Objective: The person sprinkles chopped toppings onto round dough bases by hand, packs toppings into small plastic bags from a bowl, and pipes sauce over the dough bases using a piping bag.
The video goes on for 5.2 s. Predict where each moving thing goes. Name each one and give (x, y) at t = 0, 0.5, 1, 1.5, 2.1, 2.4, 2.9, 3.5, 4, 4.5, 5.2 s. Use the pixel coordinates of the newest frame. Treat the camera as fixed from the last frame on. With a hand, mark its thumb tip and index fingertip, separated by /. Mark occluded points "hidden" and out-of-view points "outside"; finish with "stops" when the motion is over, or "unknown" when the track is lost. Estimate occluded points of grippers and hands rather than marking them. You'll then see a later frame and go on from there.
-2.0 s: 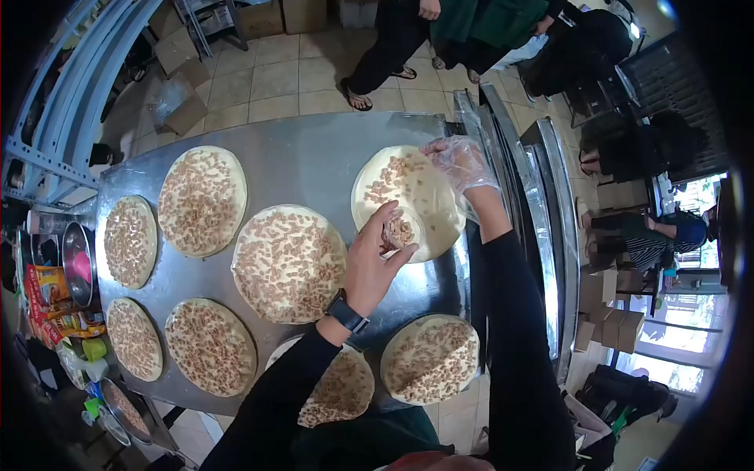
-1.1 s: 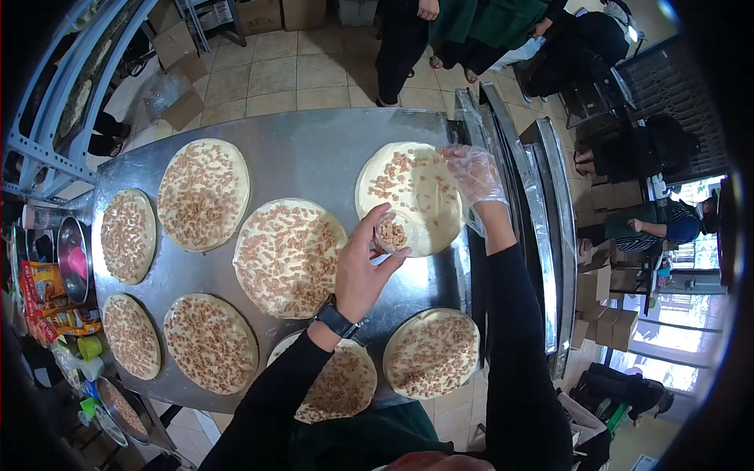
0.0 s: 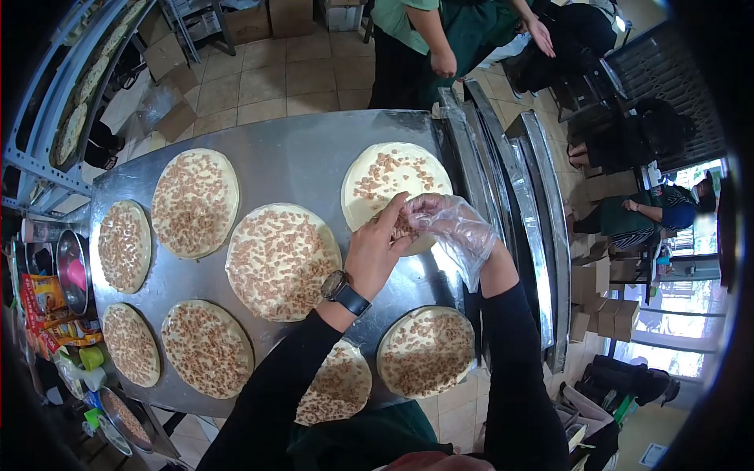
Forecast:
small clear plastic cup: (402, 224) (390, 223) (368, 257) (356, 270) (348, 272) (342, 271) (341, 272) (377, 241) (395, 233) (389, 232) (342, 263)
left hand: (412, 238)/(402, 195) (408, 239)/(386, 200) (385, 276)/(358, 232) (372, 286)/(344, 243) (365, 290)/(335, 246) (360, 290)/(330, 246) (359, 289)/(330, 247) (387, 262)/(375, 213) (408, 246)/(401, 205) (403, 243)/(387, 210) (346, 283)/(327, 233)
right hand: (416, 224)/(408, 212) (440, 179)/(439, 171) (427, 153)/(425, 150) (387, 159)/(380, 153) (376, 201)/(366, 187) (372, 238)/(359, 224) (411, 226)/(401, 213) (414, 228)/(407, 219) (419, 231)/(404, 219) (411, 221)/(403, 214) (432, 235)/(431, 226)

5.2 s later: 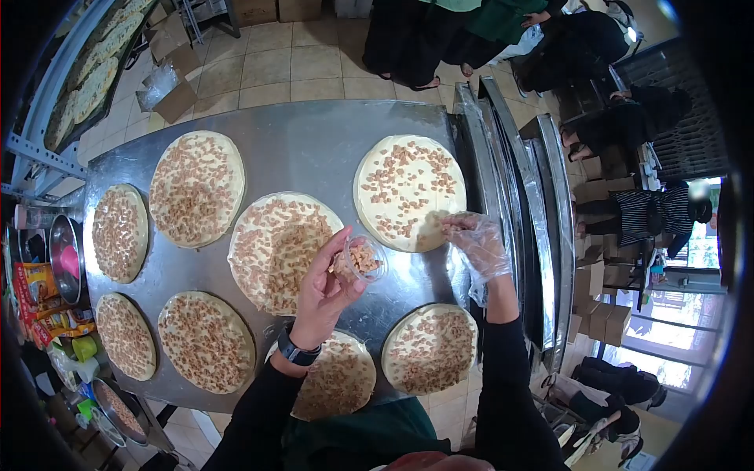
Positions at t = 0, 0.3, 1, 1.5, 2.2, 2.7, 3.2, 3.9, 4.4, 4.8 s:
small clear plastic cup: (360, 260) (351, 268) (349, 271) (389, 255) (405, 238) (385, 255) (373, 264) (363, 265) (377, 231) (425, 214)
left hand: (365, 282)/(345, 227) (361, 292)/(336, 232) (360, 294)/(335, 236) (399, 278)/(385, 235) (407, 236)/(407, 217) (380, 257)/(385, 236) (363, 267)/(369, 242) (357, 269)/(361, 243) (386, 249)/(376, 208) (431, 233)/(439, 198)
right hand: (446, 232)/(445, 223) (454, 225)/(452, 215) (456, 213)/(449, 200) (435, 259)/(421, 248) (418, 242)/(412, 233) (451, 186)/(448, 179) (469, 199)/(467, 190) (441, 163)/(435, 158) (436, 199)/(423, 187) (437, 201)/(417, 192)

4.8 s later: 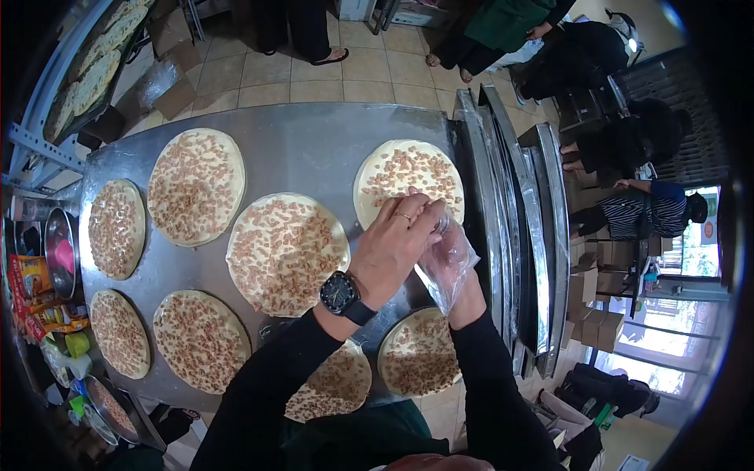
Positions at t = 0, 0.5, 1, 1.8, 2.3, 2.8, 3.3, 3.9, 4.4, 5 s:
small clear plastic cup: (426, 219) (326, 225) (305, 262) (308, 262) (310, 265) (306, 264) (302, 262) (308, 263) stops
left hand: (432, 237)/(441, 203) (334, 246)/(311, 209) (304, 280)/(285, 245) (302, 280)/(288, 247) (308, 282)/(292, 250) unknown
right hand: (438, 206)/(419, 197) (412, 219)/(407, 206) (391, 212)/(386, 199) (446, 229)/(443, 214) (417, 211)/(413, 198) (430, 153)/(426, 149) (452, 204)/(448, 201) (468, 198)/(464, 189) (460, 218)/(456, 207) (452, 234)/(448, 224)

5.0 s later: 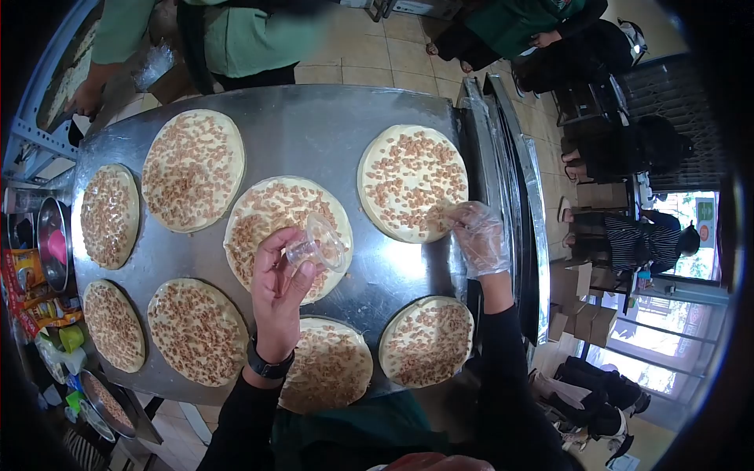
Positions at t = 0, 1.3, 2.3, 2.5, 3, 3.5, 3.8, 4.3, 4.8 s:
small clear plastic cup: (315, 246) (297, 251) (266, 256) (264, 258) (265, 259) (284, 258) (286, 259) (384, 201) (351, 230)
left hand: (306, 263)/(292, 229) (288, 271)/(272, 237) (254, 277)/(238, 245) (252, 278)/(236, 248) (253, 278)/(237, 248) (281, 280)/(263, 249) (280, 279)/(264, 248) (381, 227)/(365, 179) (304, 265)/(325, 220)
right hand: (457, 221)/(454, 211) (368, 248)/(359, 227) (347, 283)/(348, 275) (353, 279)/(347, 268) (339, 292)/(331, 282) (348, 270)/(339, 256) (337, 255)/(335, 244) (465, 221)/(464, 206) (479, 270)/(478, 243)

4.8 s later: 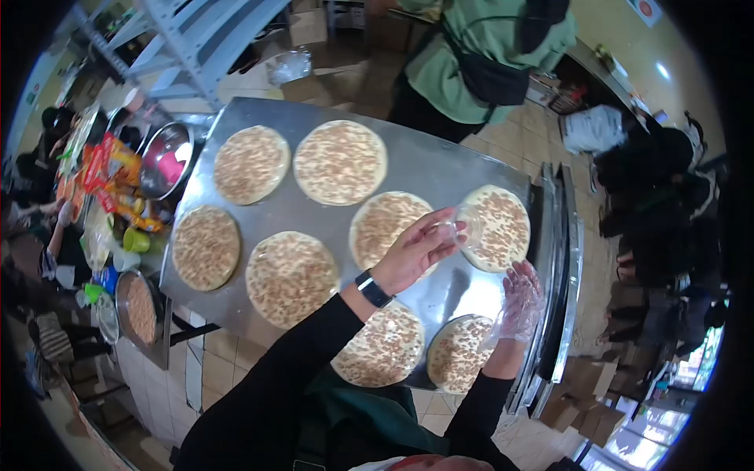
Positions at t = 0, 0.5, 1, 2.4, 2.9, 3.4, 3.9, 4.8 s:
small clear plastic cup: (461, 228) (142, 306) (129, 322) hidden hidden hidden hidden hidden
left hand: (443, 228)/(455, 213) (131, 309)/(128, 303) (134, 342)/(127, 348) (183, 317)/(186, 314) (197, 307)/(195, 314) (195, 307)/(199, 317) (195, 308)/(202, 315) (198, 308)/(204, 312)
right hand: (526, 278)/(528, 265) (201, 312)/(204, 301) (149, 324)/(149, 321) (173, 293)/(175, 286) (502, 235)/(500, 230) (519, 227)/(518, 222) (524, 204)/(522, 201) (493, 194)/(488, 188)

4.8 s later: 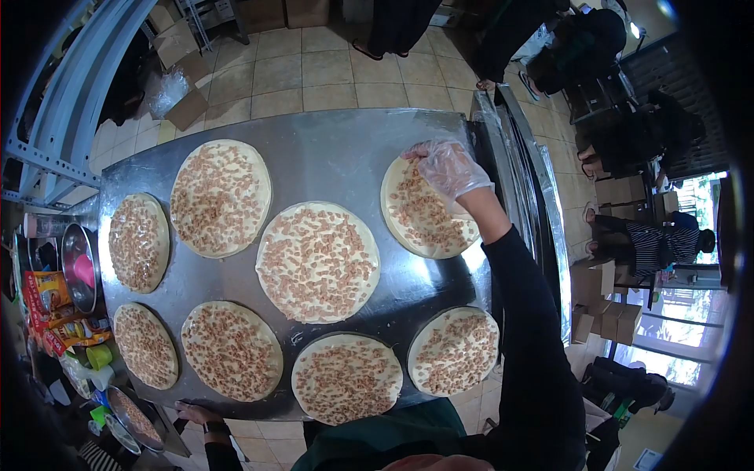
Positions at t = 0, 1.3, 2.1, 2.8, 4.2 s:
left hand: (175, 402)/(182, 400) (174, 400)/(183, 401) (174, 399)/(184, 402) (174, 399)/(183, 401) (173, 385)/(171, 389)
right hand: (419, 162)/(410, 156) (462, 242)/(455, 234) (487, 226)/(480, 213) (422, 230)/(421, 222) (139, 423)/(136, 421)

